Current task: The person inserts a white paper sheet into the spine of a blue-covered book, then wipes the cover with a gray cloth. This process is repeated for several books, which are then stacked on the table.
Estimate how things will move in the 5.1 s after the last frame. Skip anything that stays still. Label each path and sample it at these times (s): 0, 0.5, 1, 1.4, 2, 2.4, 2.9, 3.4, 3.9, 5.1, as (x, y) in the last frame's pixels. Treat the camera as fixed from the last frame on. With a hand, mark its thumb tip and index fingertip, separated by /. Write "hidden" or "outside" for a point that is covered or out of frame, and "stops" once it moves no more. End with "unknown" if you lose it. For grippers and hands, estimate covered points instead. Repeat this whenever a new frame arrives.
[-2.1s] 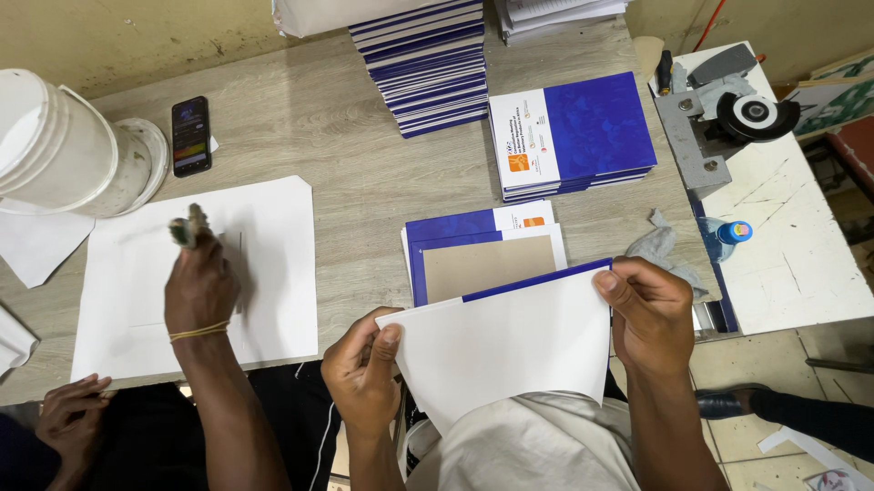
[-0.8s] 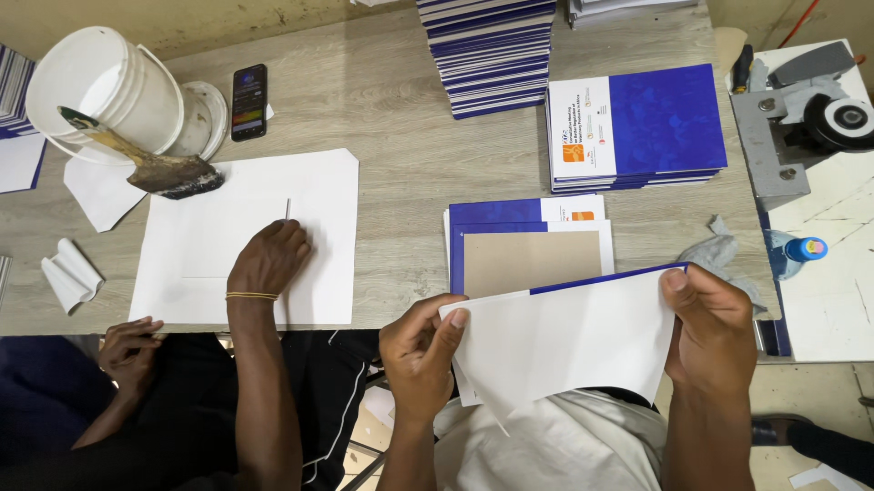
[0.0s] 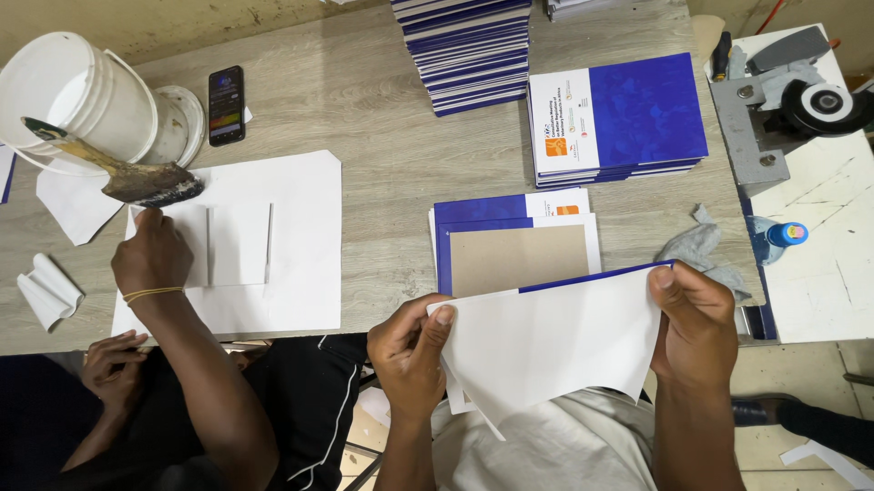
blue book cover: (584, 281) (574, 275) (573, 279) (607, 296) (544, 255) (537, 251) (525, 267) (517, 255) stops
white paper sheet: (546, 338) (555, 329) (558, 326) (556, 337) (538, 258) (531, 250) (522, 265) (509, 250) stops
gray cloth: (699, 251) (699, 251) (699, 251) (699, 251) (699, 251) (699, 251) (690, 245) (568, 242) (405, 285) (568, 376)
left hand: (446, 309)/(453, 306) (482, 303)/(477, 275) (530, 290)/(490, 321) (554, 270)/(558, 297) (477, 263)/(403, 215) (442, 284)/(451, 309) (482, 266)/(449, 235) (575, 330)/(534, 266) (543, 321)/(563, 290) (559, 328)/(523, 270)
right hand: (657, 269)/(680, 319) (644, 265)/(683, 313) (645, 260)/(652, 309) (626, 265)/(577, 274) (631, 285)/(613, 299) (600, 301)/(598, 281) (656, 277)/(679, 251) (585, 253)/(578, 237) (436, 309)/(425, 313) (574, 387)/(565, 378)

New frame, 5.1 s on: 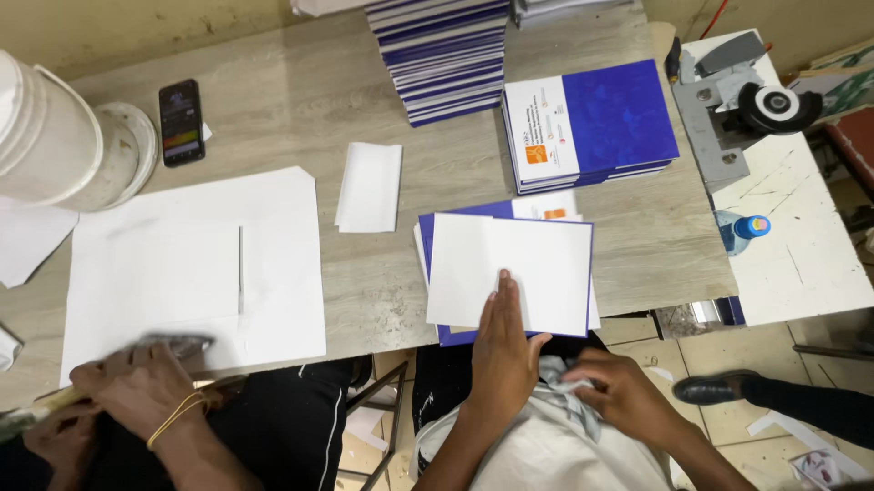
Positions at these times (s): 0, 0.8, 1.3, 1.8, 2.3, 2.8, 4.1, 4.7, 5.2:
blue book cover: (512, 273) (517, 275) (601, 122) (599, 130) stops
white paper sheet: (511, 270) (514, 275) (600, 122) (598, 130) stops
gray cloth: (567, 386) (721, 302) stops
white paper sheet: (369, 187) (369, 187) (377, 183) (397, 195) (502, 350) (506, 300) (535, 312) (538, 331) (565, 331)
blue book cover: (522, 295) (522, 295) (522, 295) (522, 295) (522, 295) (522, 295) (508, 272) (508, 288) (523, 292)
left hand: (551, 337)/(512, 282) (393, 266)/(418, 250) (355, 153)/(340, 148) (361, 184)/(362, 186) (464, 320)/(469, 327) (417, 290)/(425, 297) (438, 290)/(438, 279) (433, 309)/(430, 296) (451, 321)/(450, 313)
right hand: (569, 394)/(560, 385) (579, 248)/(586, 216) (682, 91)/(692, 73) (545, 203)/(545, 184) (520, 329)/(525, 326) (596, 281)/(594, 287) (627, 246)/(629, 259) (646, 264)/(646, 290) (662, 261)/(660, 277)

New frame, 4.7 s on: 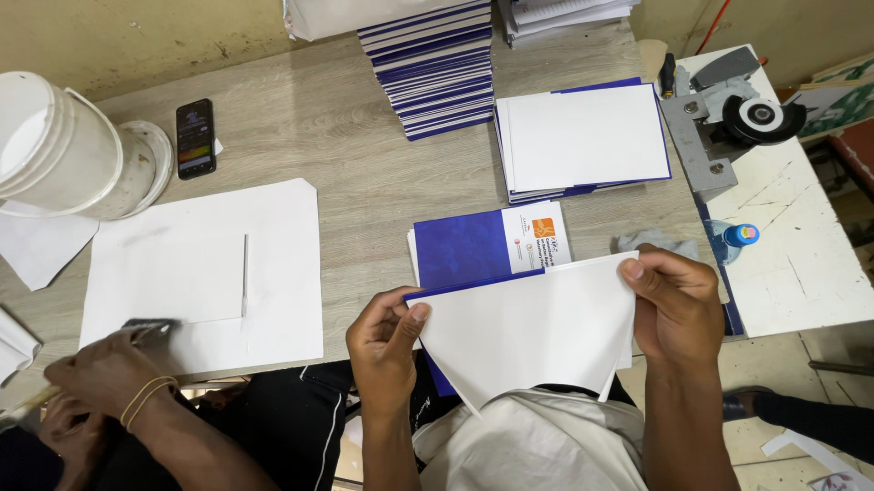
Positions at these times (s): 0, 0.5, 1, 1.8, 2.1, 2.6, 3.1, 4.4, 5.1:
gray cloth: (662, 244) (662, 244) (662, 244) (662, 244) (662, 244) (662, 244) (658, 262) (483, 249) (479, 365)
white paper sheet: (530, 331) (552, 335) (537, 334) (522, 336) (483, 303) (513, 261) (503, 269) stops
blue book cover: (492, 284) (508, 289) (499, 290) (487, 293) (470, 296) (509, 261) (502, 269) stops
left hand: (422, 304)/(420, 293) (438, 315)/(437, 308) (426, 313)/(432, 300) (416, 311)/(424, 339) (370, 285)/(372, 326) (439, 315)/(442, 307) (416, 300)/(396, 291) (564, 329)/(553, 287) (551, 319)/(552, 283)
right hand: (627, 262)/(629, 287) (644, 259)/(643, 275) (651, 265)/(644, 288) (623, 256)/(635, 307) (567, 315)/(576, 342) (601, 280)/(590, 309) (624, 263)/(660, 242) (486, 210)/(502, 218) (471, 350)/(473, 315)

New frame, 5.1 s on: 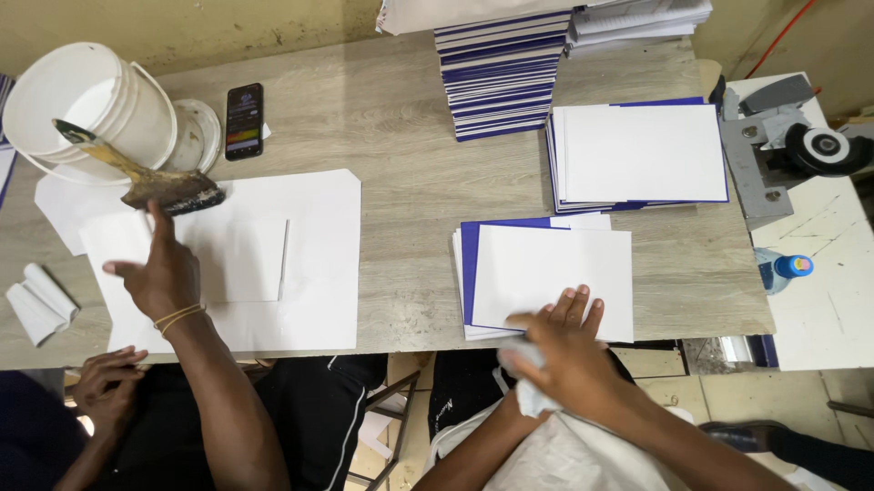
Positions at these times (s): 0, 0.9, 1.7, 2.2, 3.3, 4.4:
gray cloth: (527, 375) (695, 299) stops
white paper sheet: (553, 277) (552, 284) (663, 201) hidden hidden hidden
blue book cover: (550, 277) (549, 284) (653, 202) (630, 155) (647, 170) (543, 257)
stack of blue book covers: (638, 188) (638, 188) (638, 188) (638, 188) (668, 143) (546, 272)
left hand: (589, 335)/(595, 299) (497, 295)/(478, 260) (544, 201)/(557, 181) (586, 126)/(544, 142) (597, 164)/(572, 120) (481, 233)/(475, 226)
right hand: (506, 358)/(510, 324) (619, 289)/(628, 277) (729, 210)/(724, 196) (676, 156)/(683, 162) (681, 165)/(730, 142) (720, 187)/(729, 151)

